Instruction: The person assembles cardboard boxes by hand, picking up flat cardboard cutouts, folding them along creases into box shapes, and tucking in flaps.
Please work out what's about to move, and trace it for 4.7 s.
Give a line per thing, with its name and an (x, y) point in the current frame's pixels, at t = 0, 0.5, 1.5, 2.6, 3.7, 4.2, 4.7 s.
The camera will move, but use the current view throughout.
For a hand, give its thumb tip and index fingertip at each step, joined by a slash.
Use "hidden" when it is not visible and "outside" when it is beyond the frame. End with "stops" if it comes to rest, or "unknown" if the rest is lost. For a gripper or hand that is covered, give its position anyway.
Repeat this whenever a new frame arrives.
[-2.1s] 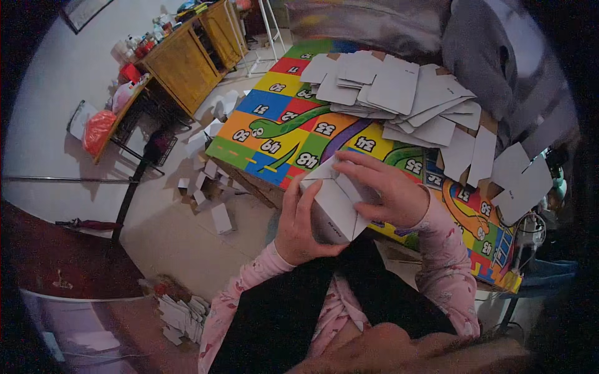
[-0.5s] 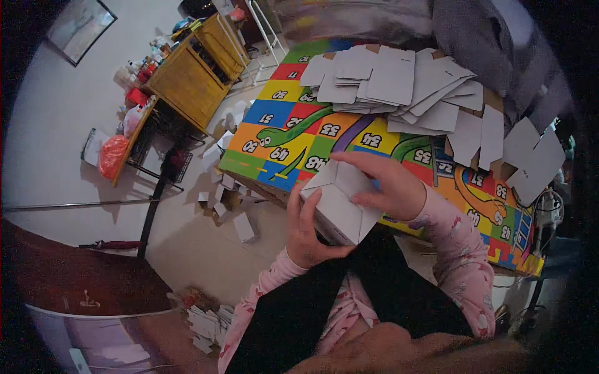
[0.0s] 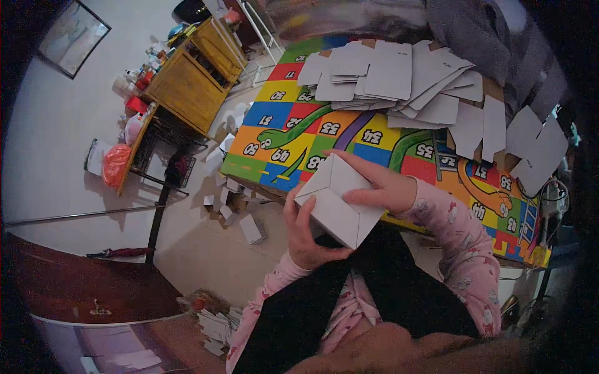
white cardboard box: (340, 201) (328, 190) (341, 152) (352, 147) (348, 142) (350, 143) (285, 99)
left hand: (350, 238)/(315, 196) (337, 225)/(298, 178) (318, 162)/(307, 143) (342, 173)/(344, 164) (353, 172)/(361, 159) (329, 118)/(325, 110) (241, 87)/(241, 88)
right hand: (350, 200)/(329, 156) (345, 192)/(330, 144) (373, 153)/(367, 140) (371, 185)/(372, 133) (369, 183)/(371, 132) (370, 181)/(373, 131) (374, 184)/(372, 135)

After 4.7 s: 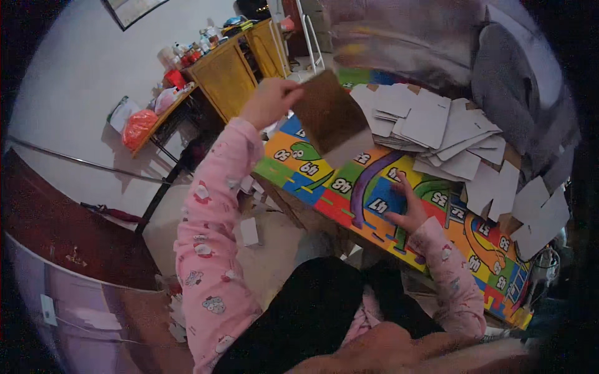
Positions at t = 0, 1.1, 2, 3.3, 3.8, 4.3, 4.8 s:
white cardboard box: (332, 119) (216, 142) hidden hidden hidden hidden hidden
left hand: (297, 95)/(295, 95) (200, 143)/(199, 141) (338, 159)/(343, 141) (518, 193)/(519, 169) (536, 200)/(542, 179) (541, 200)/(539, 190) (540, 204)/(538, 195)
right hand: (386, 218)/(397, 173) (392, 215)/(390, 200) (436, 239)/(438, 223) (535, 236)/(544, 224) (533, 234)/(538, 226) (532, 226)/(531, 225) (529, 231)/(530, 227)

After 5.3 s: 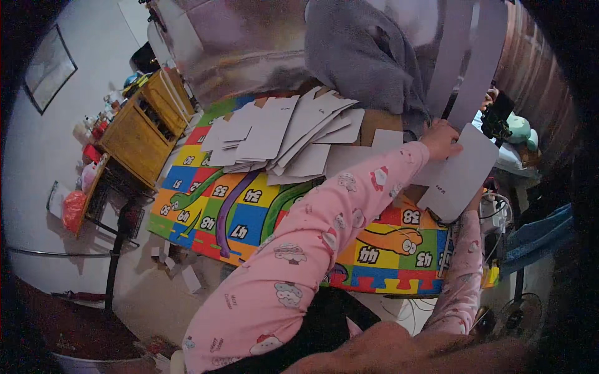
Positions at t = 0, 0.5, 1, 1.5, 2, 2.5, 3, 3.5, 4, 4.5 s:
left hand: (458, 149)/(454, 144) (458, 149)/(451, 146) (450, 145)/(445, 139) (449, 145)/(445, 133) (451, 147)/(448, 136) (452, 148)/(448, 138) (451, 147)/(448, 136) (445, 132)/(444, 119) (406, 262)/(405, 190) (353, 226)/(332, 168)

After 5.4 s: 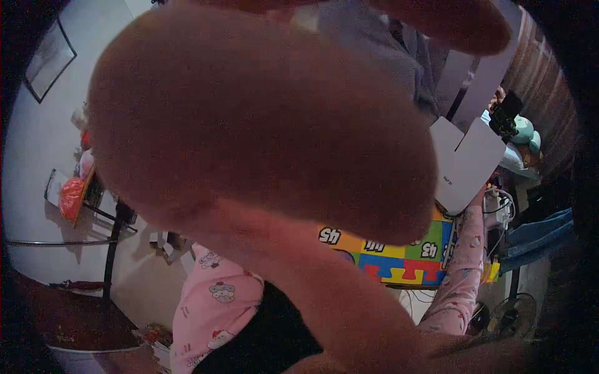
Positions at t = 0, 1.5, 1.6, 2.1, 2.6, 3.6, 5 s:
white cardboard box cutout: (262, 111) (262, 111) (262, 111) (264, 111) (239, 124) (235, 212) (252, 213)
left hand: (312, 204)/(291, 165) (240, 139)/(238, 131) (247, 147)/(242, 134) (265, 146)/(256, 130) (246, 169)/(241, 149) (260, 262)/(253, 229) unknown
right hand: (470, 187)/(473, 179) (455, 185)/(456, 168) (399, 163)/(398, 145) (296, 119)/(302, 103) (284, 122)/(282, 102) (280, 205)/(271, 196) (289, 222)/(292, 189)

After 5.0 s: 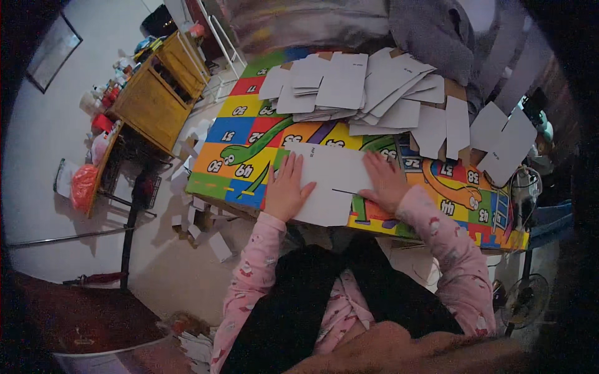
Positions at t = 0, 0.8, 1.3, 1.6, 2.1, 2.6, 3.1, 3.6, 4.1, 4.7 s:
white cardboard box cutout: (327, 182) (319, 183) (313, 188) (299, 202) (312, 175) (312, 180) (316, 178) (321, 180) stops
right hand: (361, 191)/(363, 159) (358, 181)/(352, 158) (357, 190)/(348, 168) (370, 199)/(349, 181) (362, 181)/(354, 159) (353, 201)/(343, 178) (353, 201)/(345, 179) (352, 186)/(344, 166) (343, 156)/(337, 157) (340, 158)/(335, 161)

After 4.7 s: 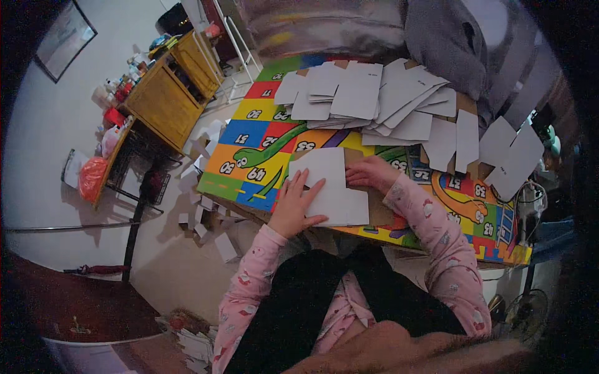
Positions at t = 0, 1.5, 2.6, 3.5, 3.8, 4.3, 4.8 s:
white cardboard box cutout: (332, 188) (325, 178) (323, 177) (317, 192) (328, 199) (329, 200) (320, 213)
left hand: (324, 218)/(323, 181) (322, 210)/(323, 180) (270, 175)/(261, 153) (286, 206)/(286, 187) (303, 238)/(296, 207) (298, 224)/(301, 184) (296, 211)/(295, 191)
right hand: (350, 167)/(345, 169) (342, 194)/(347, 201) (343, 202)/(330, 180) (347, 204)/(333, 189) (351, 203)/(341, 189) (353, 205)/(343, 191) (349, 220)/(336, 210)

